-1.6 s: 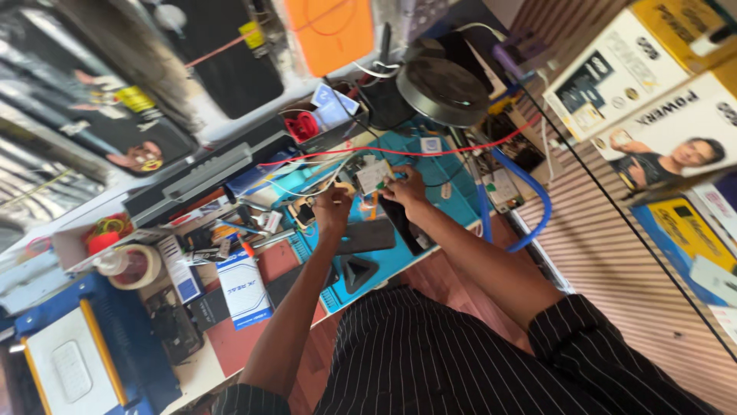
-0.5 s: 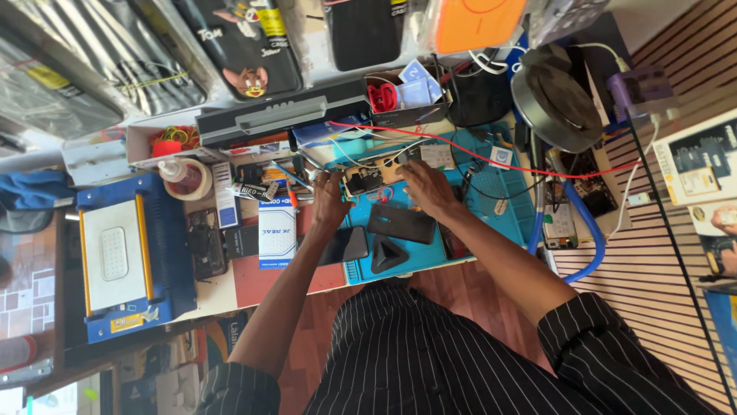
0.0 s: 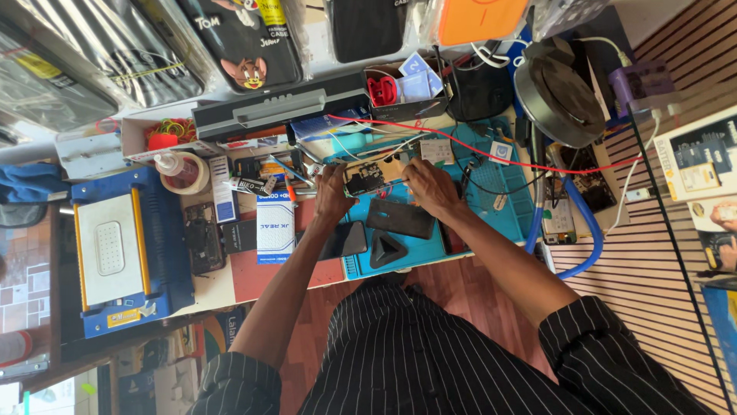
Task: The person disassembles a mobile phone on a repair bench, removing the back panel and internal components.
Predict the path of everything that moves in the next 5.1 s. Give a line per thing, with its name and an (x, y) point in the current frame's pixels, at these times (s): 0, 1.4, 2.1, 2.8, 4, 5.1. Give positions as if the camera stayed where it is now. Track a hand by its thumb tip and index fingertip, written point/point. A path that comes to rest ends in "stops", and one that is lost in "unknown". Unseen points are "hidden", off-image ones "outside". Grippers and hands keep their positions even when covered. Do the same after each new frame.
opened phone chassis: (374, 173) (424, 152) (371, 227) (387, 239) (385, 232) (316, 233)
dark grey phone back panel: hidden (351, 188) (368, 234) (383, 251) (389, 249) (314, 247)
blue phone back housing: (400, 218) (400, 218) (400, 218) (400, 218) (400, 218) (380, 234)
black phone screen: (446, 234) (446, 234) (446, 234) (446, 234) (483, 235) (461, 218)
left hand: (358, 202)/(347, 164) (335, 188)/(358, 170) (356, 207)/(373, 197) (369, 212)/(392, 212) (353, 199)/(394, 206) (290, 198)/(324, 199)
right hand: (411, 187)/(408, 179) (444, 184)/(450, 176) (388, 254)/(397, 239) (470, 246)/(481, 235) (466, 259)/(503, 219) (390, 247)/(396, 236)

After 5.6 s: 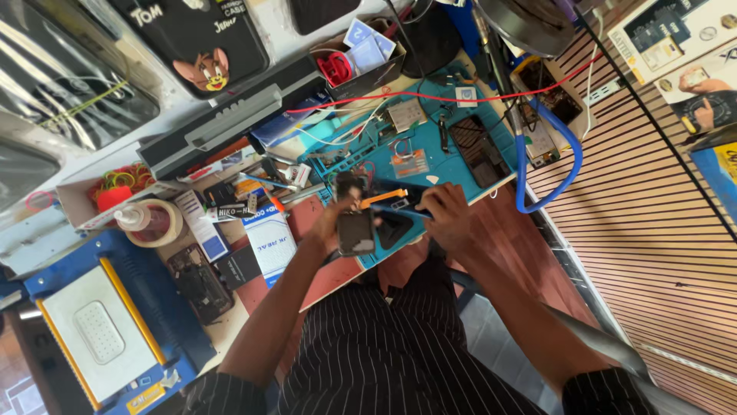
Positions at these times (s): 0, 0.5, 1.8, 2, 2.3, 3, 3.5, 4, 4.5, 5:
dark grey phone back panel: hidden hidden hidden hidden hidden (326, 221) (321, 208) (364, 191) (418, 152) (420, 142)
blue phone back housing: (395, 198) (386, 203) (422, 179) (448, 150) (453, 156) stops
left hand: (353, 193)/(361, 188) (371, 202)/(369, 187) (333, 181)/(359, 181) (307, 175)/(341, 169) (308, 178)/(342, 173) (343, 209)/(331, 177) (330, 207)/(321, 181) (369, 156)/(372, 144) (425, 114)/(424, 105) (430, 104)/(429, 95)
right hand: (423, 215)/(423, 209) (385, 216)/(393, 175) (417, 210)/(426, 176) (441, 180)/(453, 151) (382, 213)/(386, 189) (403, 187)/(403, 179) (392, 197)/(392, 186) (429, 148)/(427, 141) (459, 77)/(465, 40) (464, 70)/(467, 33)

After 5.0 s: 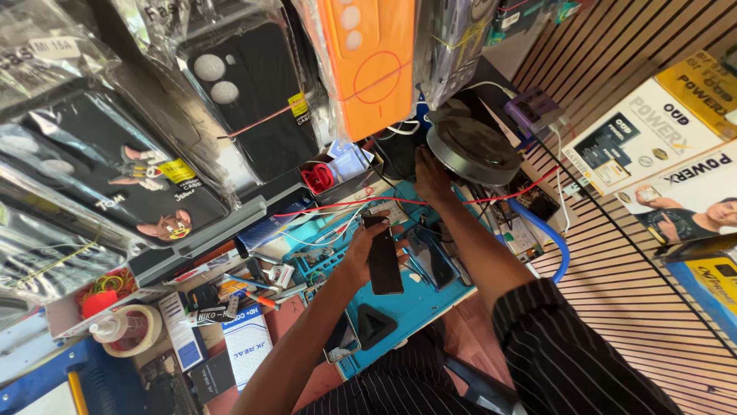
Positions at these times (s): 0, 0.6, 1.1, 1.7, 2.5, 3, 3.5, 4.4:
dark grey phone back panel: (382, 256) (374, 275) (356, 302) (347, 315) (390, 256) (393, 258) (334, 252) (317, 232)
black power plug with cord: hidden hidden hidden hidden (431, 175) (399, 137) (362, 165) (309, 180)
left hand: (385, 222)/(386, 212) (375, 244)/(378, 235) (345, 261)/(353, 260) (338, 261)/(347, 258) (390, 207)/(397, 204) (397, 210)/(405, 209) (317, 203)/(321, 192) (308, 177)/(314, 186)
right hand: (423, 177)/(419, 147) (383, 173)/(376, 146) (375, 269)/(376, 264) (395, 195)/(393, 183) (413, 175)/(425, 162) (401, 149)/(405, 133) (352, 177)/(363, 150) (359, 227)/(358, 220)

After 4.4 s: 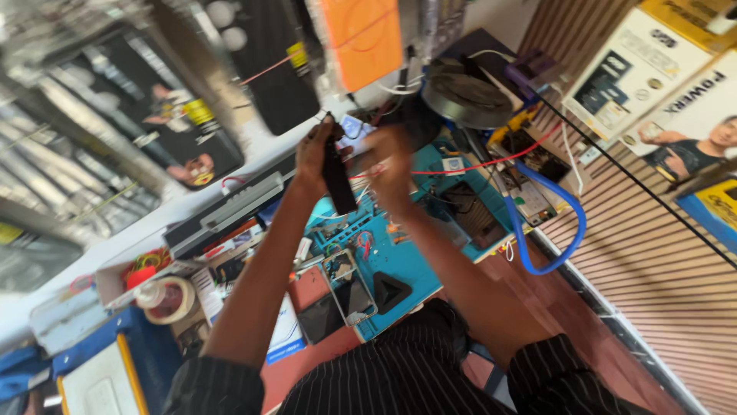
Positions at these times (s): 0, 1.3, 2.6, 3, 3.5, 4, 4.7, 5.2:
opened phone chassis: (348, 286) (348, 286) (348, 286) (348, 286) (362, 268) (367, 267) stops
dark grey phone back panel: (336, 173) (327, 162) (399, 218) (390, 227) (348, 243) (355, 266) (358, 268) (360, 267)
black power plug with cord: (329, 124) (330, 108) hidden hidden hidden hidden hidden hidden
left hand: (329, 120)/(334, 131) (319, 108)/(325, 109) (403, 173)/(412, 180) (383, 180)/(395, 187) (314, 211)/(347, 206) (319, 231)/(353, 232) (325, 232)/(359, 233) (329, 231)/(361, 233)
right hand: (371, 150)/(369, 140) (329, 116)/(327, 98) (437, 153)/(434, 128) (436, 144)/(431, 123) (406, 221)/(397, 212) (380, 228)/(372, 216) (380, 225)/(370, 222) (386, 212)/(382, 209)

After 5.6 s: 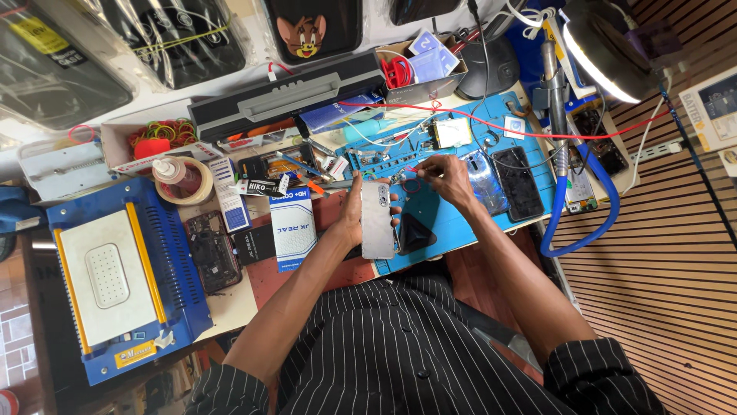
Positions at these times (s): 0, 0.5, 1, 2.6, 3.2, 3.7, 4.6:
dark grey phone back panel: (377, 219) (373, 223) (369, 222) (338, 224) (382, 220) (390, 217) (384, 223)
orange flex cable: hidden hidden hidden hidden hidden (431, 206) (456, 196)
left hand: (354, 170)/(387, 182) (350, 173)/(383, 184) (344, 175)/(379, 185) (287, 198)/(310, 190) (351, 182)/(381, 186) (358, 178)/(394, 183) (352, 185)/(389, 189)
right hand: (419, 173)/(417, 167) (431, 177)/(424, 164) (441, 170)/(438, 160) (337, 240)/(344, 236) (401, 213)/(400, 207) (436, 197)/(436, 190) (449, 185)/(446, 173)

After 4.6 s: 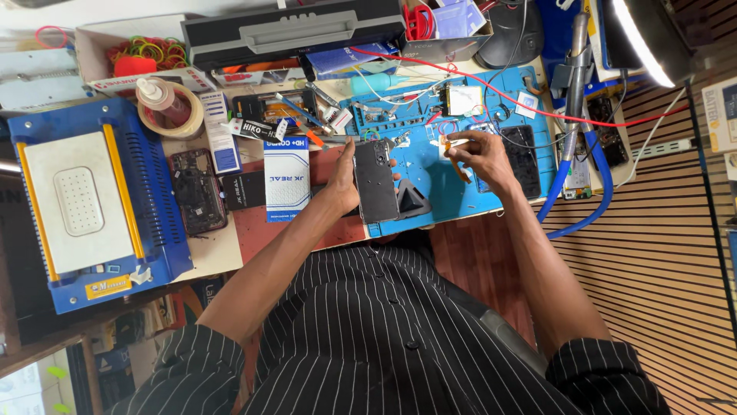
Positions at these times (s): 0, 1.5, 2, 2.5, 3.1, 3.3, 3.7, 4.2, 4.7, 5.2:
opened phone chassis: (382, 182) (382, 178) (379, 175) hidden hidden hidden (338, 157) (346, 156) stops
dark grey phone back panel: (375, 181) (372, 183) (369, 183) (353, 184) (285, 188) (298, 170) (330, 165) (337, 158) (342, 160) (344, 160)
orange flex cable: (456, 164) (444, 143) hidden hidden hidden hidden hidden hidden hidden hidden
left hand: (347, 135)/(386, 146) (343, 137)/(381, 148) (338, 142)/(376, 149) (297, 141)/(330, 143) (229, 179)/(266, 167) (248, 160)/(278, 150) (288, 146)/(320, 138) (301, 127)/(335, 128) (306, 127)/(340, 129) (307, 127)/(340, 130)
right hand: (451, 151)/(449, 138) (416, 168)/(410, 159) (415, 153)/(402, 144) (357, 166)/(364, 164) (306, 186)/(288, 177) (337, 164)/(314, 159) (379, 140)/(360, 136) (383, 148)/(378, 142) (380, 149)/(378, 142) (391, 143)/(377, 143)

